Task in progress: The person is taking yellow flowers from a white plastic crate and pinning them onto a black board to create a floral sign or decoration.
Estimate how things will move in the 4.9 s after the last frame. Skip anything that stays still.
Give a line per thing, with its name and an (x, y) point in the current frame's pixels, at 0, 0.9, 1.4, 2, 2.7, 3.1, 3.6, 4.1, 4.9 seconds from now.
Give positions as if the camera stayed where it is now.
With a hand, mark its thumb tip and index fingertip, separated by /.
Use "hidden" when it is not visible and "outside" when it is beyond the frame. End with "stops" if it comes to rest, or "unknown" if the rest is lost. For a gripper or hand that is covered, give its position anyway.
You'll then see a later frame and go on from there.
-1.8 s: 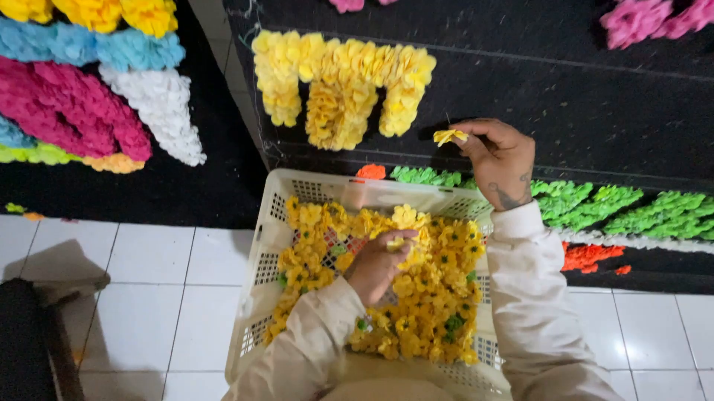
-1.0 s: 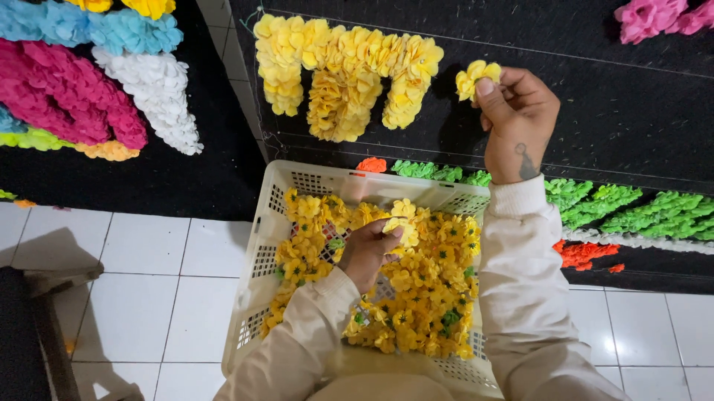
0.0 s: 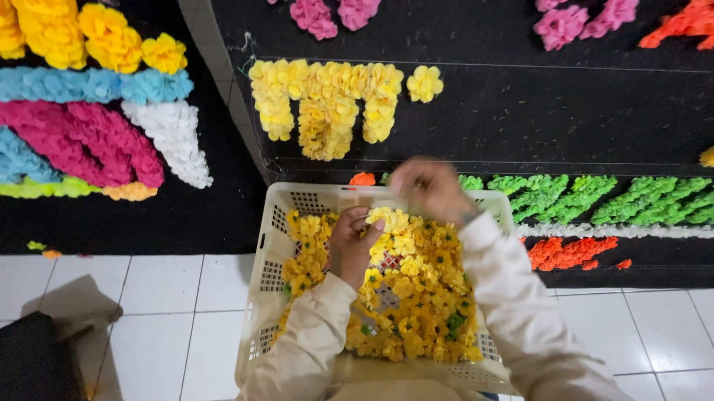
yellow fabric flower: (382, 218) (440, 89) (437, 83) stops
yellow fabric flower: hidden (387, 217) (377, 196) (456, 95) (451, 83) stops
yellow fabric flower: hidden hidden hidden hidden (380, 204) (456, 122) (466, 90) (462, 85) (462, 85)
yellow fabric flower: hidden hidden hidden hidden hidden (379, 212) (361, 217) (359, 218) (477, 92)
left hand: (381, 221)/(367, 211) (386, 224)/(383, 226) (375, 210)/(363, 198) (363, 253)/(361, 236) (387, 208)/(373, 222) (380, 216)/(379, 204) (374, 213)/(367, 209) (370, 214)/(365, 215) (359, 213)/(354, 193)
right hand: (389, 188)/(391, 185) (445, 87)/(443, 86) (382, 194)/(378, 179) (458, 96)/(461, 90) (396, 197)/(387, 176) (460, 122)/(462, 113) (460, 87)/(466, 86) (401, 184)/(404, 178) (472, 89)/(471, 85)

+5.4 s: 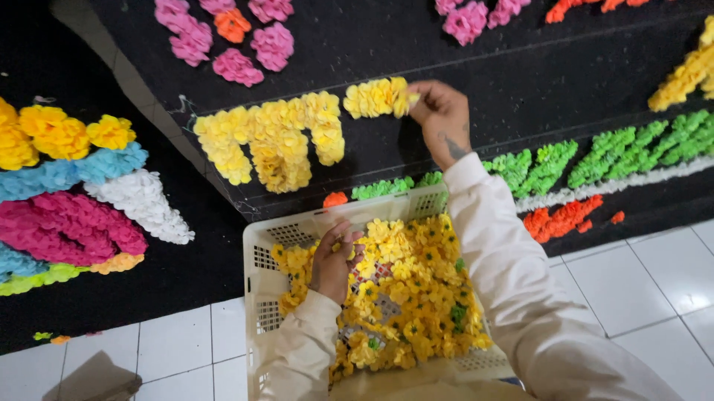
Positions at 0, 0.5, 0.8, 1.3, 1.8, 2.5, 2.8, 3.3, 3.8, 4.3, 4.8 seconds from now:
yellow fabric flower: hidden hidden hidden hidden (407, 260) (392, 152) (393, 127) (384, 118) stops
yellow fabric flower: hidden hidden hidden hidden hidden (367, 210) (360, 237) (357, 229) (388, 150) (426, 144) (409, 148)
green fabric flower: hidden hidden hidden hidden hidden (363, 229) (363, 249) (346, 247) (356, 241) (391, 155) (385, 167)
left hand: (347, 234)/(347, 223) (348, 237)/(350, 225) (376, 260)/(384, 256) (402, 370)/(429, 345) (403, 299)/(412, 294) (358, 210)/(356, 201) (357, 231)/(355, 223) (335, 234)/(331, 226) (342, 230)/(341, 218) (385, 124)/(377, 125) (387, 131)/(374, 134)
right hand: (405, 100)/(402, 89) (407, 87)/(414, 88) (391, 210)/(392, 199) (404, 297)/(387, 268) (405, 255)/(403, 248) (392, 152)/(394, 141) (397, 127)/(399, 119) (370, 174)/(371, 174) (387, 151)/(387, 143) (425, 146)/(428, 132) (410, 150)/(411, 142)

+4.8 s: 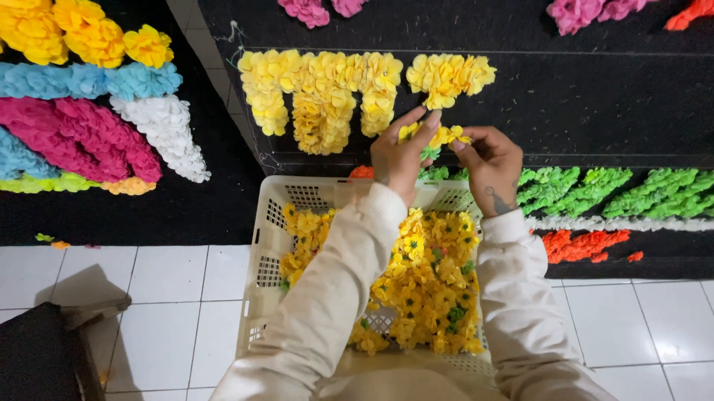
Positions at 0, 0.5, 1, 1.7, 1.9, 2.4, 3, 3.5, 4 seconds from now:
yellow fabric flower: (438, 100) (420, 167) (391, 189) (381, 198) (382, 194) (428, 158) (436, 141) (393, 220) hidden
yellow fabric flower: (455, 136) (438, 128) hidden hidden hidden hidden hidden hidden hidden
green fabric flower: (430, 151) (413, 206) (401, 208) (384, 211) (380, 212) (368, 202) (402, 253) stops
yellow fabric flower: hidden hidden hidden hidden hidden hidden hidden (375, 192) (434, 131)
left hand: (443, 112)/(423, 112) (422, 167)/(415, 173) (386, 188)/(375, 186) (384, 204)/(376, 187) (384, 205)/(373, 188) (361, 192)/(356, 178) (386, 207)/(388, 207) (367, 191)/(372, 182) (367, 198)/(368, 186)
right hand: (456, 139)/(459, 130) (439, 127)/(441, 120) (394, 205)/(391, 170) (382, 207)/(386, 185) (380, 206)/(384, 189) (427, 159)/(426, 144) (438, 140)/(437, 129) (407, 221)/(397, 191) (433, 133)/(439, 124)

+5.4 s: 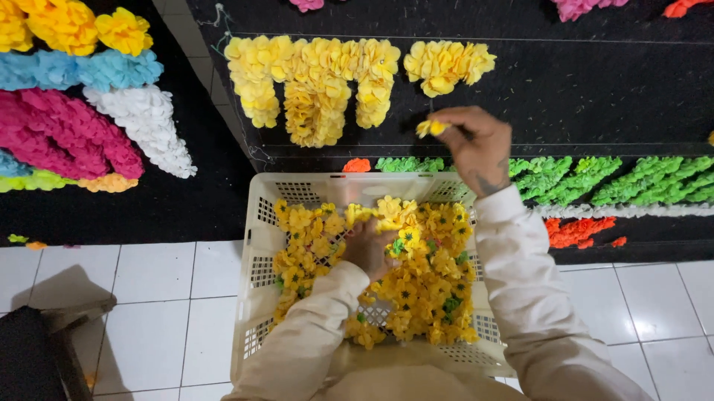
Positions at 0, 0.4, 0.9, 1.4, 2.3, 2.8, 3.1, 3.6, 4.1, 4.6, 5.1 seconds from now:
yellow fabric flower: (432, 128) (438, 100) (431, 93) (431, 93) (431, 93) hidden hidden hidden hidden hidden hidden
yellow fabric flower: hidden hidden (376, 195) (378, 216) (427, 129) (427, 102) (426, 101) (426, 101) hidden hidden hidden
yellow fabric flower: hidden hidden hidden hidden (377, 188) (382, 192) (390, 188) (425, 115) (423, 110) (423, 110) hidden
yellow fabric flower: hidden hidden hidden hidden hidden hidden hidden (365, 188) (377, 195) (423, 132) (419, 111)
left hand: (398, 264)/(395, 238) (397, 236)/(395, 237) (372, 200)/(366, 188) (372, 204)/(368, 188) (367, 197)/(367, 191) (373, 201)/(371, 197) (372, 200)/(372, 195) (365, 193)/(366, 190) (376, 200)/(368, 203) (371, 200)/(368, 194) (355, 192)/(353, 186)
right hand: (433, 126)/(432, 118) (436, 98)/(446, 90) (392, 190)/(390, 173) (379, 209)/(375, 206) (433, 124)/(431, 111) (430, 99)/(457, 111) (391, 190)/(390, 178) (424, 115)/(431, 106) (398, 181)/(396, 173) (426, 128)/(423, 121) (398, 163)/(410, 159)

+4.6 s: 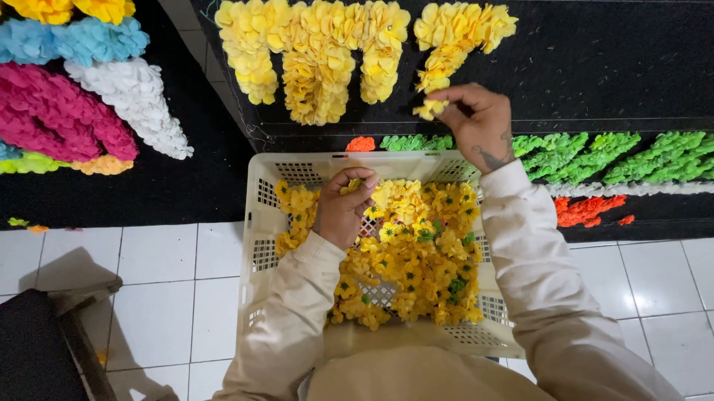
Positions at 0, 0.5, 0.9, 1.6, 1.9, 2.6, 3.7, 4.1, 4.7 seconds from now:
yellow fabric flower: (431, 108) (427, 85) (427, 85) hidden hidden hidden hidden hidden hidden
yellow fabric flower: hidden hidden (417, 134) (421, 90) (423, 93) hidden hidden hidden hidden
yellow fabric flower: hidden hidden (362, 177) (374, 179) (401, 161) (416, 96) (417, 97) (415, 103) (415, 103)
yellow fabric flower: hidden hidden hidden hidden hidden (376, 191) (383, 196) (386, 198) (422, 155)
left hand: (374, 181)/(371, 175) (357, 173)/(355, 166) (356, 168)/(356, 164) (368, 174)/(365, 173) (366, 176)/(371, 169) (367, 179)/(382, 172) (407, 233)/(409, 233) (396, 196)/(393, 184) (379, 183)/(371, 166)
right hand: (434, 104)/(430, 95) (403, 141)/(416, 137) (418, 140)/(418, 124) (425, 93)/(444, 96) (407, 158)/(401, 153) (425, 91)/(445, 102) (421, 96)/(443, 99) (397, 201)/(395, 190) (426, 152)/(423, 144)

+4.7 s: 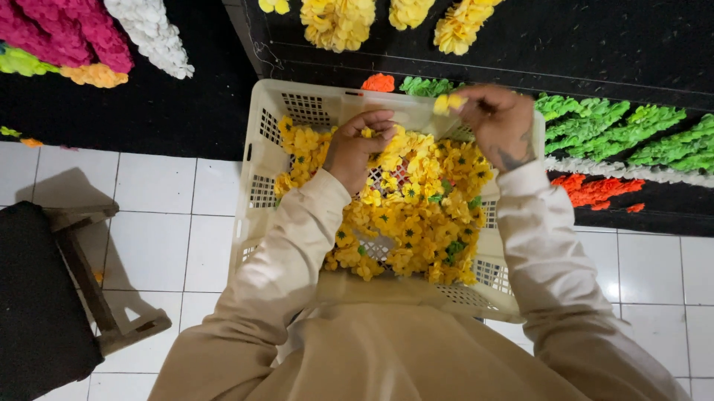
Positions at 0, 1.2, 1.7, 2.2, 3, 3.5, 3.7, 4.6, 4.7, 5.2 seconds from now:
yellow fabric flower: (448, 104) (449, 41) hidden hidden hidden hidden hidden hidden hidden hidden
yellow fabric flower: hidden (460, 83) (454, 47) (446, 52) hidden hidden hidden hidden hidden hidden
yellow fabric flower: hidden hidden (395, 131) (425, 131) (464, 62) (460, 67) (456, 70) (455, 60) stops
left hand: (396, 130)/(389, 111) (391, 130)/(395, 116) (398, 133)/(397, 122) (414, 167)/(414, 141) (380, 211)/(395, 193) (390, 227)/(400, 219) (396, 259)/(403, 251) (381, 255)/(375, 223) (393, 232)/(381, 223) (395, 269)/(385, 272)
right hand: (454, 101)/(452, 92) (463, 80)/(460, 70) (460, 46)/(468, 42) (425, 124)/(426, 119) (475, 55)/(476, 51) (466, 64)/(473, 59) (469, 58)/(479, 52) (408, 263)/(405, 242) (407, 258)/(405, 242) (431, 221)/(431, 210)

